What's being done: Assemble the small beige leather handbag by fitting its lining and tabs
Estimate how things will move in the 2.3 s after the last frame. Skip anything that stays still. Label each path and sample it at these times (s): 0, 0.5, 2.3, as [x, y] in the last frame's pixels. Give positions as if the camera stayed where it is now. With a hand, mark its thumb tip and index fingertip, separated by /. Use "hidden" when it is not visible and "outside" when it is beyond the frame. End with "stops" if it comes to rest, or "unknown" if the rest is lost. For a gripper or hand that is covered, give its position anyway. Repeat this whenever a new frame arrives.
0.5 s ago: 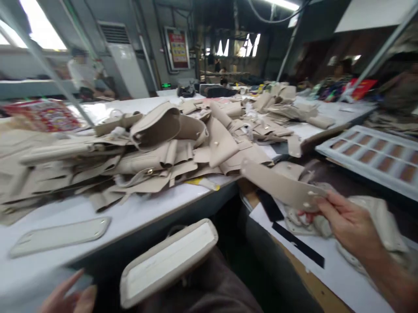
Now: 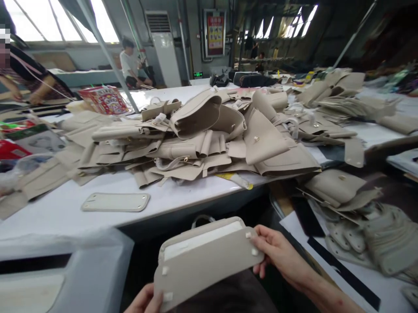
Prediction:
beige leather base panel with studs: [210, 265] [204, 246] [203, 244]
right hand: [250, 234]/[251, 245] [237, 220]/[245, 232] [237, 220]/[248, 233]

